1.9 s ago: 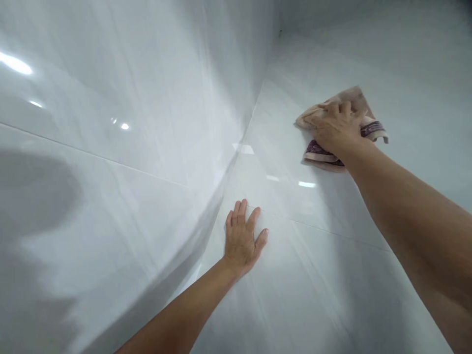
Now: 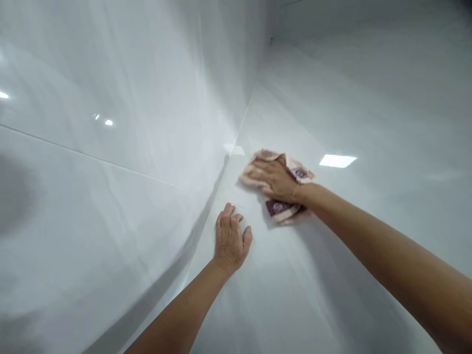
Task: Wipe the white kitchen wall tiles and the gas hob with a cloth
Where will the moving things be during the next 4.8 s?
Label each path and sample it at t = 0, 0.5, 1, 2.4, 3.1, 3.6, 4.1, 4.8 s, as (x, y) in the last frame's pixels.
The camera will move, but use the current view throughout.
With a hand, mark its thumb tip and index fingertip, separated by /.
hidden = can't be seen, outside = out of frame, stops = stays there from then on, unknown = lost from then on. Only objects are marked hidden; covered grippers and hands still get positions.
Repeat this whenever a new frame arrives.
beige cloth with purple stripe: (279, 186) (387, 138) (332, 129) (334, 128) (334, 130) (318, 130) (324, 128) (334, 131)
right hand: (262, 185)/(245, 177) (361, 125)/(362, 119) (310, 118)/(308, 115) (311, 117)/(305, 119) (311, 120)/(305, 123) (290, 119)/(294, 119) (298, 116)/(298, 115) (305, 115)/(304, 117)

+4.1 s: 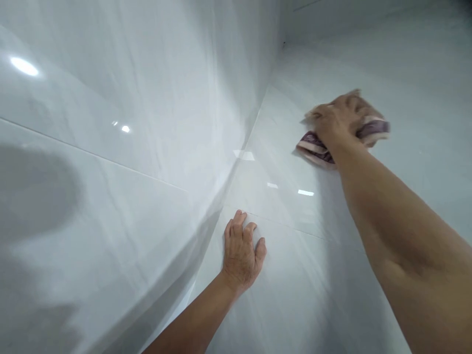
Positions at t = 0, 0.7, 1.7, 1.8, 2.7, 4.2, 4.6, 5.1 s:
beige cloth with purple stripe: (342, 129) (355, 131) (357, 130) (357, 131) (356, 131) (325, 136) (353, 139) (355, 136)
right hand: (312, 117)/(312, 116) (320, 115)/(318, 118) (326, 118)/(321, 119) (324, 117)/(322, 120) (321, 117)/(318, 120) (296, 124)/(293, 128) (327, 120)/(325, 128) (320, 125)/(317, 121)

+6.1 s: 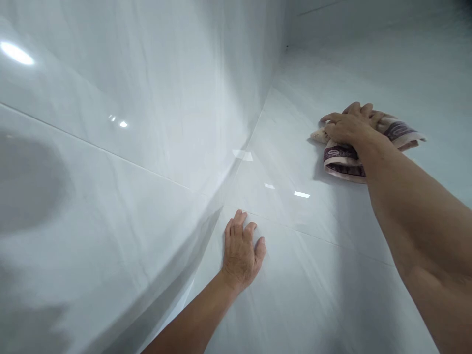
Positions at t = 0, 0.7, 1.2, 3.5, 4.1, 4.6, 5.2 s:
beige cloth with purple stripe: (362, 144) (364, 144) (364, 143) outside outside outside outside
right hand: (329, 124)/(323, 123) (330, 125)/(323, 124) (331, 125)/(326, 125) outside (462, 135)/(452, 126) outside/(451, 129) outside/(453, 130)

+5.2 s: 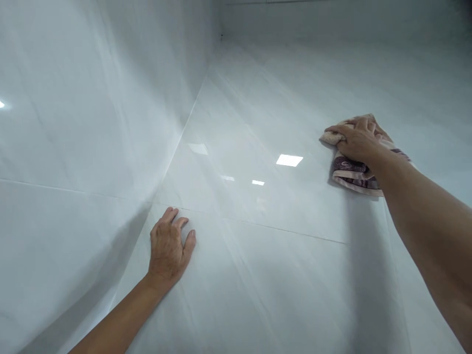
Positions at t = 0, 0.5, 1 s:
right hand: (340, 142)/(327, 131) (328, 134)/(348, 122) (328, 139)/(328, 138)

